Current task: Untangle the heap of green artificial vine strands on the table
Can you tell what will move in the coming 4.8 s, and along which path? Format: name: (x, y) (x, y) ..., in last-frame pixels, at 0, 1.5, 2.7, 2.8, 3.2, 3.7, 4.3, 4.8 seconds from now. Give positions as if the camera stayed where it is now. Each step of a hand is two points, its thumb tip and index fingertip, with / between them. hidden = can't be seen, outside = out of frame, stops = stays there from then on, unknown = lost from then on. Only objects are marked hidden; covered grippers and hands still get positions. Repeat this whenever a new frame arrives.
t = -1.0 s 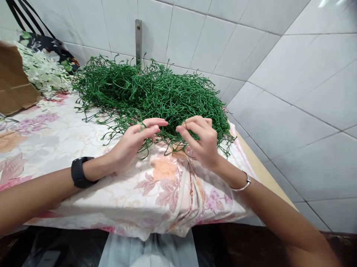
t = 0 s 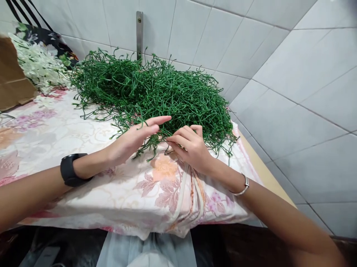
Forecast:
green artificial vine strand: (156, 143) (166, 149) (166, 151) (167, 152) (167, 153) (170, 145) (170, 149) (172, 151)
left hand: (161, 130)/(172, 118) (164, 150)/(167, 143) (164, 146)/(164, 146) (164, 146)/(165, 146) (163, 148)/(166, 147) (165, 146)/(167, 144) (164, 151)/(165, 154) (163, 155)/(162, 159)
right hand: (171, 142)/(169, 140) (174, 151)/(176, 153) (176, 143)/(178, 142) (177, 142)/(179, 141) (182, 142)/(180, 140) (184, 140)/(183, 139) (187, 141)/(184, 139) (192, 138)/(188, 139)

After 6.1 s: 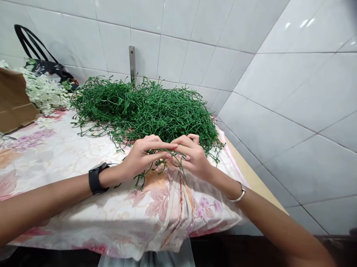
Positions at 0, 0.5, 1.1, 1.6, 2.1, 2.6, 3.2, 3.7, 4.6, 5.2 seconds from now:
green artificial vine strand: (166, 157) (166, 153) (163, 157) (163, 158) (163, 160) (168, 157) (167, 157) (169, 155) (157, 149) (155, 151)
left hand: (169, 153)/(176, 146) (166, 159)/(169, 144) (160, 157)/(161, 156) (158, 157)/(160, 156) (159, 161)/(158, 162) (161, 158)/(156, 162) (160, 158)/(159, 159) (151, 155)/(150, 159) (151, 148)/(155, 138) (150, 152)/(154, 143)
right hand: (169, 156)/(168, 152) (170, 153)/(170, 152) (171, 153)/(165, 152) (169, 160)/(165, 159) (170, 157)/(174, 158) (181, 148)/(185, 155) (179, 146)/(182, 154) (206, 126)/(205, 134) (171, 153)/(167, 148) (157, 152)/(159, 153)

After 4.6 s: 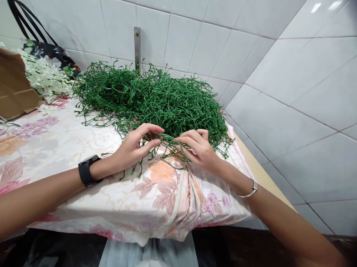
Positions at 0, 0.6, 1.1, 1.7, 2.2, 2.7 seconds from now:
green artificial vine strand: (166, 142) (164, 144) (166, 151) (166, 148) (166, 149) (168, 152)
left hand: (160, 141)/(164, 131) (160, 145)/(164, 136) (163, 153)/(165, 146) (162, 150)/(165, 145) (162, 152)/(163, 149) (163, 153)/(159, 157)
right hand: (181, 147)/(176, 141) (167, 145)/(168, 146) (169, 155)/(172, 156) (169, 152)/(168, 143) (173, 149)/(171, 148) (176, 150)/(180, 154)

